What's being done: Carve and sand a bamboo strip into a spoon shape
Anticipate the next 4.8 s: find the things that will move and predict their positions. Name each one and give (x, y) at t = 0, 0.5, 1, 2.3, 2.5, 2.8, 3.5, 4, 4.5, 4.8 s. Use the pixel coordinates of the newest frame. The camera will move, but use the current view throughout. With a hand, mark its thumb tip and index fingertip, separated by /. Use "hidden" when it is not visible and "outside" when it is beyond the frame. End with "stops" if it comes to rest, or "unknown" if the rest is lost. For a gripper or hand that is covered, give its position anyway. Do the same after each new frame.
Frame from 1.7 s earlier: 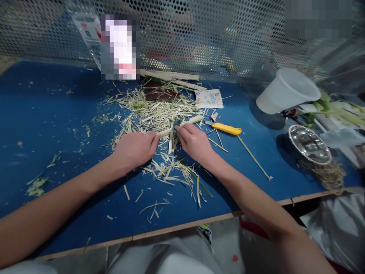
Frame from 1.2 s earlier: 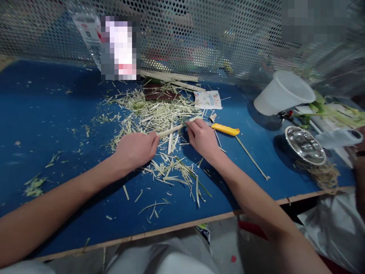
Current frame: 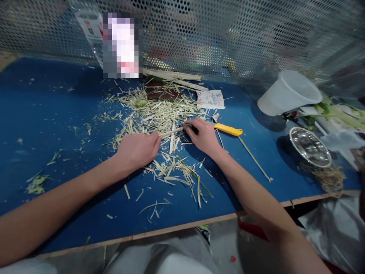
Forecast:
small dark green sandpaper piece: (189, 126) (185, 125) (192, 123) (186, 126) (185, 126) (184, 126) (192, 124) (187, 129) (179, 129) (186, 127)
right hand: (186, 126)/(183, 126) (187, 128)/(180, 127) (192, 124)/(186, 121) (188, 130)/(183, 126) (188, 131)/(183, 128) (187, 131)/(182, 128) (193, 129)/(189, 124) (189, 132)/(186, 127) (185, 136)/(178, 127) (190, 133)/(185, 125)

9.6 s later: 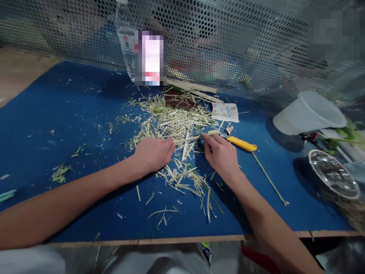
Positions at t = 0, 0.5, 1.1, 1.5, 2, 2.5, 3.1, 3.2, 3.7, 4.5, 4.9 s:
small dark green sandpaper piece: (201, 135) (209, 134) (203, 134) (195, 138) (204, 135) (217, 129) (195, 135) (203, 134) (214, 127) (210, 131) (210, 130)
left hand: (175, 145)/(167, 147) (174, 145)/(166, 147) (174, 145)/(166, 147) (175, 145)/(167, 146) (175, 144)/(167, 147) (175, 145)/(167, 147) (175, 144)/(167, 146) (176, 144)/(167, 146) (175, 143)/(166, 146) (178, 142)/(168, 151) (182, 151)/(177, 153)
right hand: (206, 141)/(200, 134) (210, 139)/(207, 132) (208, 140)/(202, 130) (199, 143)/(195, 136) (206, 140)/(201, 134) (215, 135)/(213, 126) (202, 142)/(197, 136) (206, 140)/(202, 134) (215, 135)/(210, 128) (211, 134)/(207, 131) (209, 138)/(204, 135)

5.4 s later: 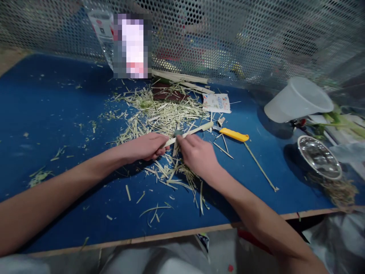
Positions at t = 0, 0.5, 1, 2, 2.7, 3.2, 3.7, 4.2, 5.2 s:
pale spoon-shaped bamboo strip: (170, 142) (172, 141) (172, 138) (147, 123) (157, 133) (156, 137) (155, 138) (160, 144) (152, 138)
small dark green sandpaper piece: (178, 135) (175, 135) (194, 122) (206, 131) (205, 124) (179, 136) (184, 140) (177, 143) (177, 142)
left hand: (176, 141)/(168, 149) (173, 125)/(170, 146) (176, 132)/(171, 146) (179, 145)/(162, 151) (167, 135)/(162, 141) (171, 137)/(164, 144) (170, 140)/(165, 145) (179, 152)/(163, 156) (168, 142)/(158, 149)
right hand: (186, 143)/(178, 135) (184, 144)/(176, 135) (197, 132)/(190, 125) (202, 131)/(202, 138) (207, 124)/(200, 125) (183, 142)/(176, 130) (184, 145)/(178, 138) (183, 145)/(179, 144) (192, 145)/(181, 146)

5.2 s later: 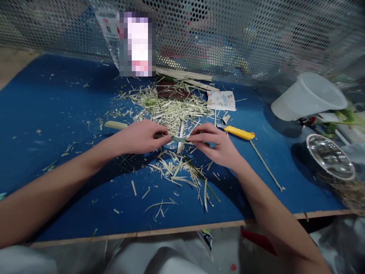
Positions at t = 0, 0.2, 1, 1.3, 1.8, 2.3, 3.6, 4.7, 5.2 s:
pale spoon-shaped bamboo strip: (157, 135) (157, 136) (156, 140) (156, 141) (163, 143) (161, 145) (163, 143) (166, 143) (166, 142)
small dark green sandpaper piece: (181, 139) (185, 139) (183, 148) (188, 146) (185, 139) (189, 129) (187, 125) (177, 133) (182, 133)
left hand: (172, 139)/(162, 147) (175, 141)/(166, 148) (180, 145)/(165, 157) (184, 141)/(167, 157) (175, 143)/(172, 149) (175, 144)/(178, 140) (174, 145)/(175, 148) stops
right hand: (196, 142)/(186, 143) (197, 140)/(186, 144) (185, 152)/(189, 152) (189, 148)/(195, 148) (190, 139)/(196, 141) (189, 134)/(187, 132) (188, 136)/(184, 135) (186, 138)/(181, 135) (188, 139)/(182, 135)

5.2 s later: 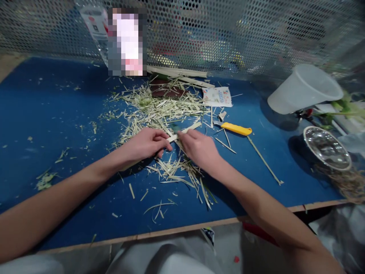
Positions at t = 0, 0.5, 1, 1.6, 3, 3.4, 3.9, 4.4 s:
pale spoon-shaped bamboo strip: (163, 143) (163, 143) (163, 142) (163, 142) (157, 143) (152, 146) (155, 144) (151, 146)
small dark green sandpaper piece: (179, 132) (198, 120) (180, 130) (196, 122) (190, 123) (173, 132) (192, 122) (194, 123)
right hand: (185, 139)/(179, 135) (196, 133)/(193, 131) (189, 138)/(183, 132) (201, 127)/(197, 124) (192, 136)/(188, 131) (182, 141)/(177, 133) (192, 135)/(187, 130) (195, 135)/(191, 129)

